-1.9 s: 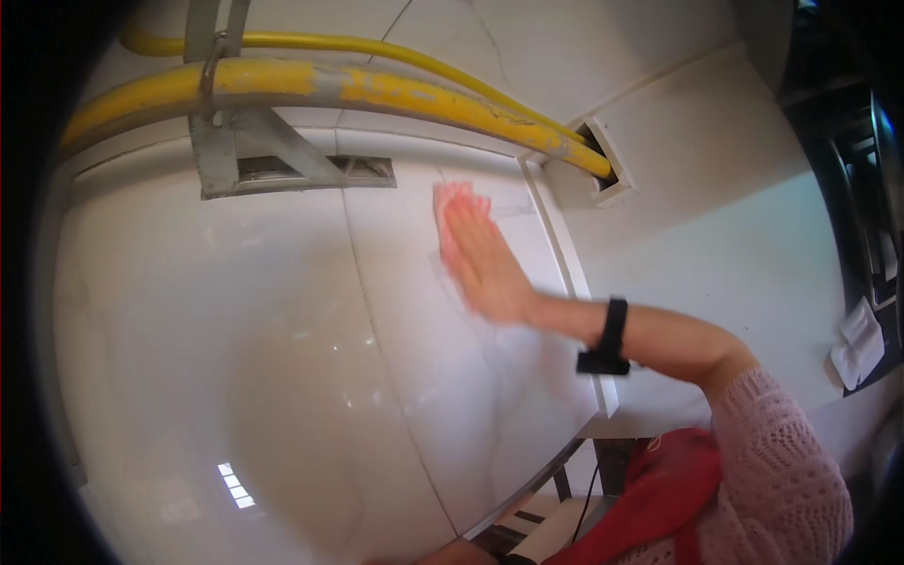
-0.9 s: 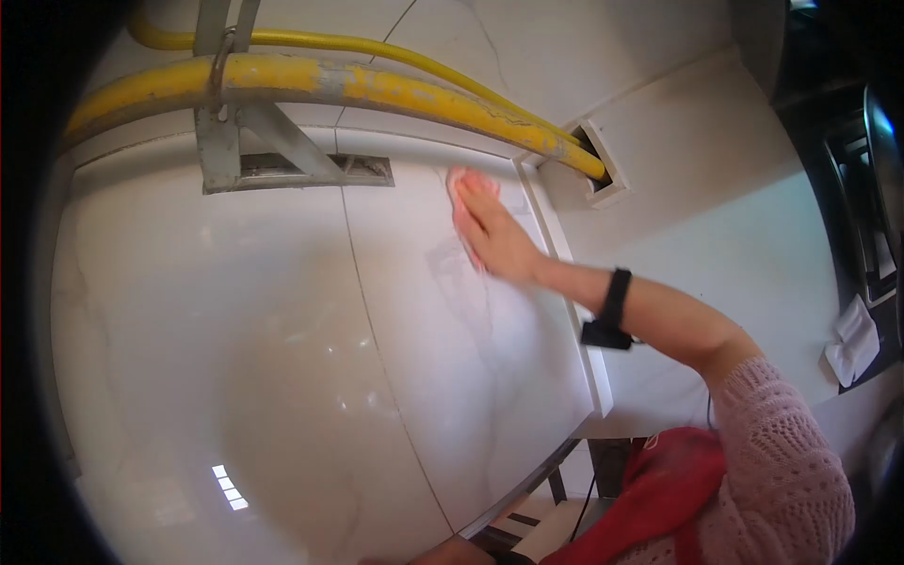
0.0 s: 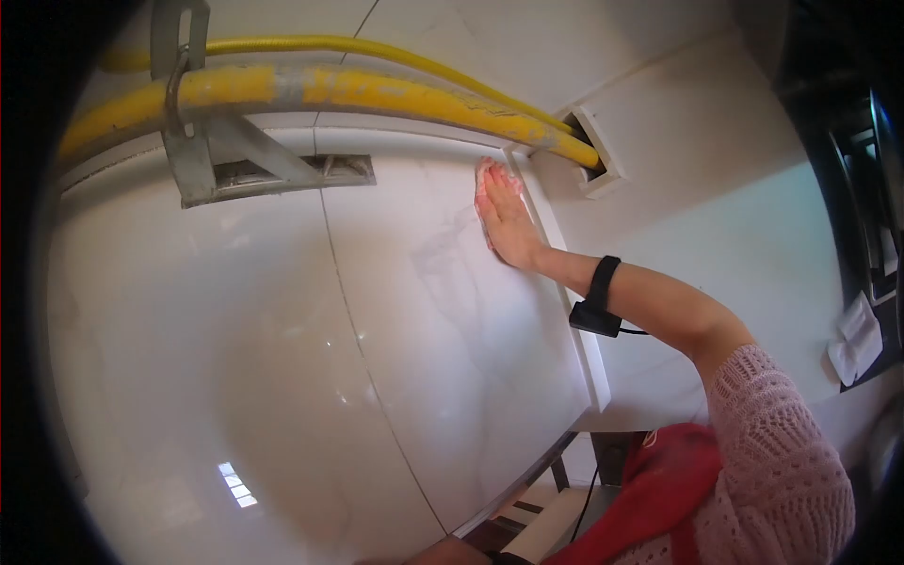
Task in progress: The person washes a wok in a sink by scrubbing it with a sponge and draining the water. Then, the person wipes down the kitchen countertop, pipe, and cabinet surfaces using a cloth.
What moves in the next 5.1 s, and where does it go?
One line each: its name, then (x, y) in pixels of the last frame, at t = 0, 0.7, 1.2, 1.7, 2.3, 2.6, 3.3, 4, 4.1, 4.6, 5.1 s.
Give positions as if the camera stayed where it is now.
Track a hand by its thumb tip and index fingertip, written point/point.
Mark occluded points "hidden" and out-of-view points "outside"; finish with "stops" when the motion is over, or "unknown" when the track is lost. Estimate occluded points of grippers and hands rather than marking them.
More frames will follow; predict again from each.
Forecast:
pink and white cloth: (492, 192) (489, 238) (486, 298) (386, 185) (494, 166) (495, 165) (435, 155) (462, 162) (471, 160) (478, 178) (466, 199)
right hand: (480, 199)/(487, 169) (481, 267)/(484, 225) (483, 346)/(478, 288) (386, 224)/(375, 175) (484, 183)/(481, 143) (482, 163)/(489, 142) (432, 172)/(430, 138) (458, 172)/(452, 143) (462, 169)/(457, 142) (468, 188)/(464, 163) (439, 231)/(450, 181)

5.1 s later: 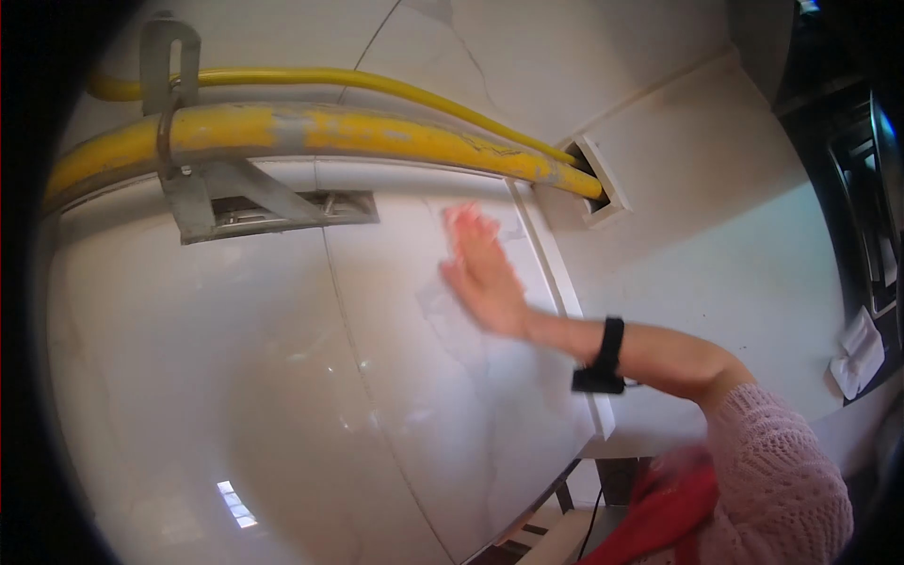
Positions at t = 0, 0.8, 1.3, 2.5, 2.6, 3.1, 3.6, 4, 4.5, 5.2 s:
pink and white cloth: (470, 236) (506, 223) (499, 195) (473, 456) (459, 400) (415, 269) (398, 200) (502, 207) (549, 329) (519, 473)
right hand: (444, 269)/(454, 217) (485, 233)/(492, 204) (480, 200)/(488, 176) (497, 489)/(465, 448) (474, 442)/(445, 404) (417, 286)/(406, 233) (400, 212)/(385, 179) (496, 212)/(499, 181) (551, 338)/(549, 298) (516, 504)/(511, 464)

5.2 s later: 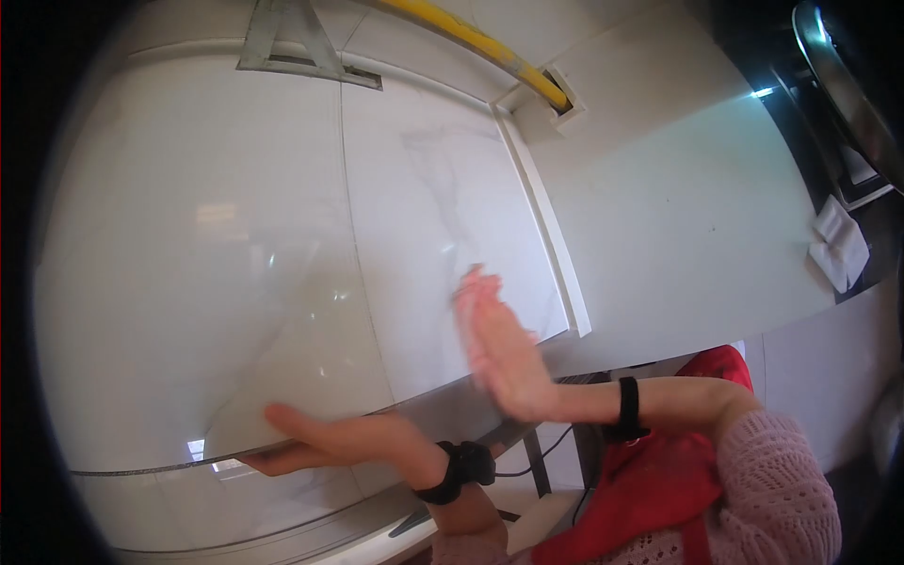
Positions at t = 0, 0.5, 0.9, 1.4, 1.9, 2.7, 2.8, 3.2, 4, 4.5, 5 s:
pink and white cloth: (479, 314) (414, 254) (508, 211) (413, 241) (440, 117) (344, 131) (317, 116) (164, 119) (100, 418) (483, 308) (124, 375)
left hand: (260, 415)/(233, 432) (269, 474)/(226, 431) (259, 451)/(224, 418) (260, 438)/(230, 417) (305, 425)/(236, 417) (282, 457)/(250, 441) (281, 456)/(250, 440) (294, 458)/(257, 445) (318, 469)/(277, 431) (211, 495)/(174, 455) unknown
right hand: (475, 356)/(471, 303) (407, 304)/(389, 246) (496, 211)/(503, 183) (401, 286)/(383, 233) (426, 116)/(434, 95) (333, 143)/(339, 103) (303, 122)/(313, 87) (148, 131)/(154, 90) (145, 475)/(74, 418) (489, 382)/(461, 304) (161, 435)/(107, 395)

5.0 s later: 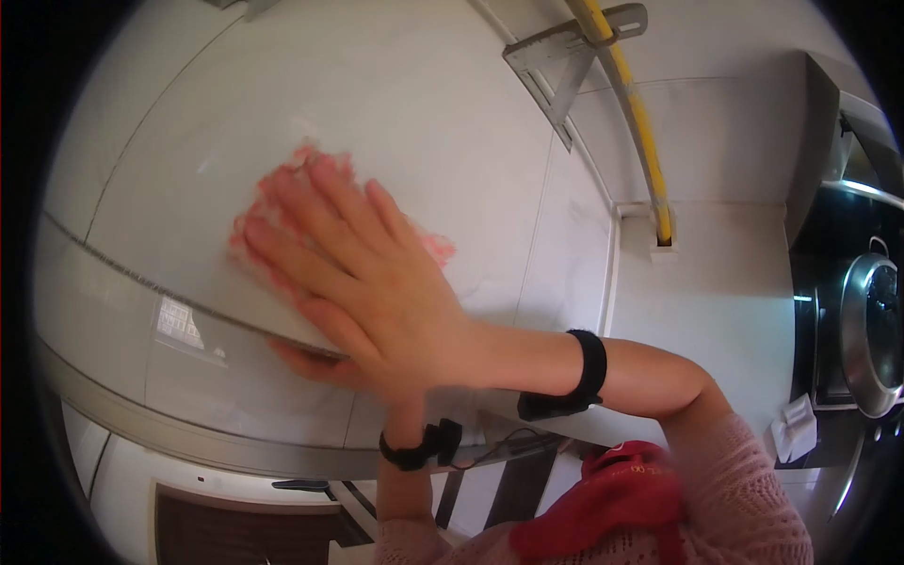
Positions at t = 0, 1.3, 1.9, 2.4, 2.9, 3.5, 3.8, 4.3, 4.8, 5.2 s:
pink and white cloth: (318, 229) (351, 4) (463, 5) (485, 63) (432, 220) (595, 223) (604, 302) (581, 346) (479, 344) (555, 380)
right hand: (316, 312)/(267, 228) (324, 25)/outside outside (471, 46)/(483, 31) (408, 256)/(400, 191) (590, 214)/(599, 198) (601, 305)/(608, 280) (564, 367)/(583, 332) (479, 389)/(460, 361) (558, 410)/(536, 396)

